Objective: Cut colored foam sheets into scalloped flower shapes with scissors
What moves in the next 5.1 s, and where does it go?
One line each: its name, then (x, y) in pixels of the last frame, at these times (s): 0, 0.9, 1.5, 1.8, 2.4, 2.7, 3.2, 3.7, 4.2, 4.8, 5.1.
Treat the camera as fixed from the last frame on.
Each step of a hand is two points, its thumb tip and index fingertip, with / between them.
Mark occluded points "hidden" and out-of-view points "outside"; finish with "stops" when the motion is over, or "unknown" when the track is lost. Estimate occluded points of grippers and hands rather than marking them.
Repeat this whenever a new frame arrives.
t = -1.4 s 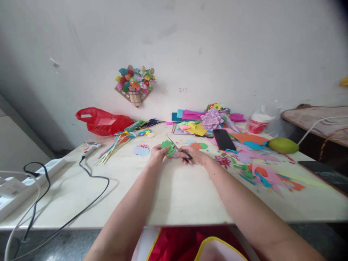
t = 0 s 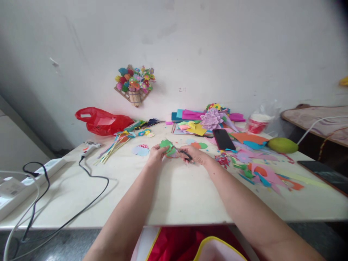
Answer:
green scalloped foam flower: (167, 148) (167, 147) (170, 147) (172, 149) (173, 153) (171, 149) stops
left hand: (170, 147)/(168, 145) (170, 147)/(168, 146) (173, 148)/(172, 147) (175, 150)/(174, 149) (175, 150)/(172, 152) (172, 147)/(171, 149) (171, 146)/(170, 148) stops
right hand: (176, 156)/(180, 157) (177, 156)/(178, 155) (176, 152)/(177, 146) (177, 152)/(177, 145) (178, 151)/(178, 145) (176, 151)/(177, 150) (176, 154)/(178, 156) stops

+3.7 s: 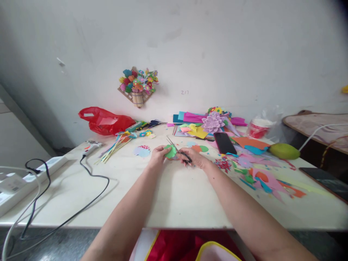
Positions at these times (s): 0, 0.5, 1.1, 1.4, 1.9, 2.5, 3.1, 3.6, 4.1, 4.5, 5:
left hand: (172, 148)/(169, 150) (172, 148)/(169, 150) (172, 148)/(169, 149) (171, 148)/(168, 150) (177, 153)/(174, 155) (174, 149)/(171, 151) (173, 150)/(171, 152) (174, 151)/(172, 152) (174, 151)/(172, 152) (173, 151)/(171, 152) (177, 155)/(173, 156)
right hand: (177, 156)/(179, 158) (176, 156)/(179, 158) (176, 156)/(179, 158) (176, 155)/(179, 156) (178, 154)/(180, 147) (177, 156)/(179, 158) (177, 157)/(179, 160) (177, 156)/(179, 160) (176, 159)/(180, 160) (176, 159)/(180, 160) (179, 154)/(180, 149)

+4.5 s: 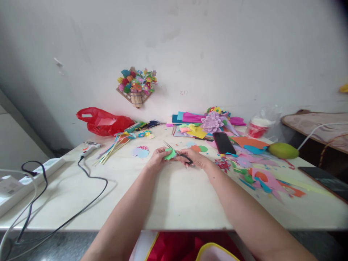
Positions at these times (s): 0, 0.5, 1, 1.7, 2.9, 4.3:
black-handled scissors: (178, 153) (182, 148) (183, 149) (184, 148) (179, 151) (178, 152)
right hand: (175, 159)/(179, 161) (178, 155)/(179, 149) (178, 154)/(179, 149) (178, 153)/(180, 147) (176, 156)/(180, 160) (176, 157)/(178, 159)

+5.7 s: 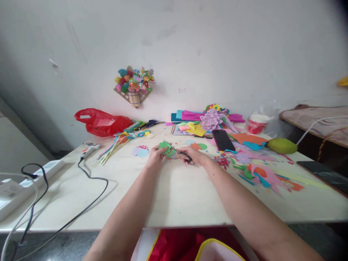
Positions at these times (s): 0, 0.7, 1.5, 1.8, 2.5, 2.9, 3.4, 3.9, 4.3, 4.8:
black-handled scissors: (178, 152) (181, 148) (183, 145) (183, 145) (183, 145) (181, 147) (182, 148) (181, 152) stops
green scalloped foam flower: (165, 148) (168, 148) (177, 155) (174, 150) (174, 148) (169, 144) (166, 143) (165, 142) stops
left hand: (169, 148)/(168, 145) (172, 148)/(170, 149) (179, 155)/(178, 158) (176, 153)/(176, 151) (175, 152)/(173, 152) (171, 147)/(166, 149) (168, 146)/(163, 149) (166, 145)/(161, 148) stops
right hand: (175, 156)/(177, 158) (177, 152)/(180, 154) (179, 151)/(179, 145) (180, 151)/(179, 145) (179, 150)/(180, 144) (177, 151)/(179, 152) (180, 152)/(184, 157) (181, 157)/(184, 160) stops

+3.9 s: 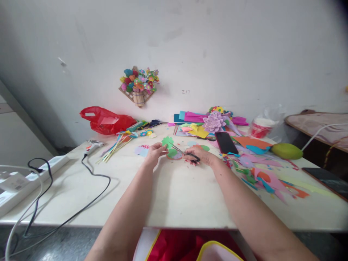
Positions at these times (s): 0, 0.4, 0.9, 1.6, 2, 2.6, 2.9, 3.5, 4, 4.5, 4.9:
black-handled scissors: (184, 153) (184, 153) (184, 153) (184, 154) (184, 154) (184, 154) (184, 154) (184, 155) (184, 156) (187, 143) (184, 145)
green scalloped foam flower: (167, 142) (168, 143) (166, 143) (167, 144) (167, 144) (167, 144) (167, 144) (168, 145) (165, 142) (169, 144) (176, 146)
right hand: (183, 157)/(186, 161) (183, 159)/(185, 161) (182, 161)/(184, 161) (182, 162)/(182, 161) (182, 162)/(181, 161) (182, 162)/(182, 162) (182, 161)/(183, 162) (183, 161)/(183, 162) (183, 163)/(183, 163) (181, 150)/(183, 145) (177, 151)/(181, 145)

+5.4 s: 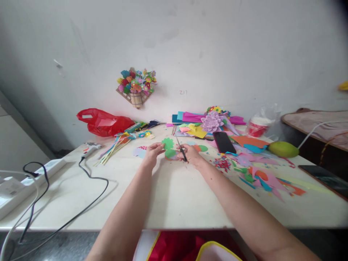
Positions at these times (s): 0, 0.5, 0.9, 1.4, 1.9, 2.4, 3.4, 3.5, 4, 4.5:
black-handled scissors: (181, 149) (182, 149) (183, 149) (183, 151) (182, 156) (181, 160) (184, 160) (184, 160) (181, 157) (182, 157)
green scalloped foam flower: (168, 144) (143, 146) (141, 150) stops
left hand: (164, 144)/(163, 145) (142, 145)/(142, 147) (148, 150)/(137, 145) (149, 151)/(138, 146) (165, 147)/(164, 141) (176, 150)/(179, 144) (172, 152)/(171, 148) (169, 151)/(168, 148) (172, 156)/(167, 151) (169, 152)/(166, 145)
right hand: (176, 156)/(177, 149) (179, 154)/(180, 151) (182, 154)/(182, 152) (185, 154)/(185, 152) (183, 160)/(185, 158) (185, 162)/(183, 159) (200, 133)/(200, 143) (187, 148)/(189, 151) (182, 160)/(181, 153) (182, 157)/(181, 153)

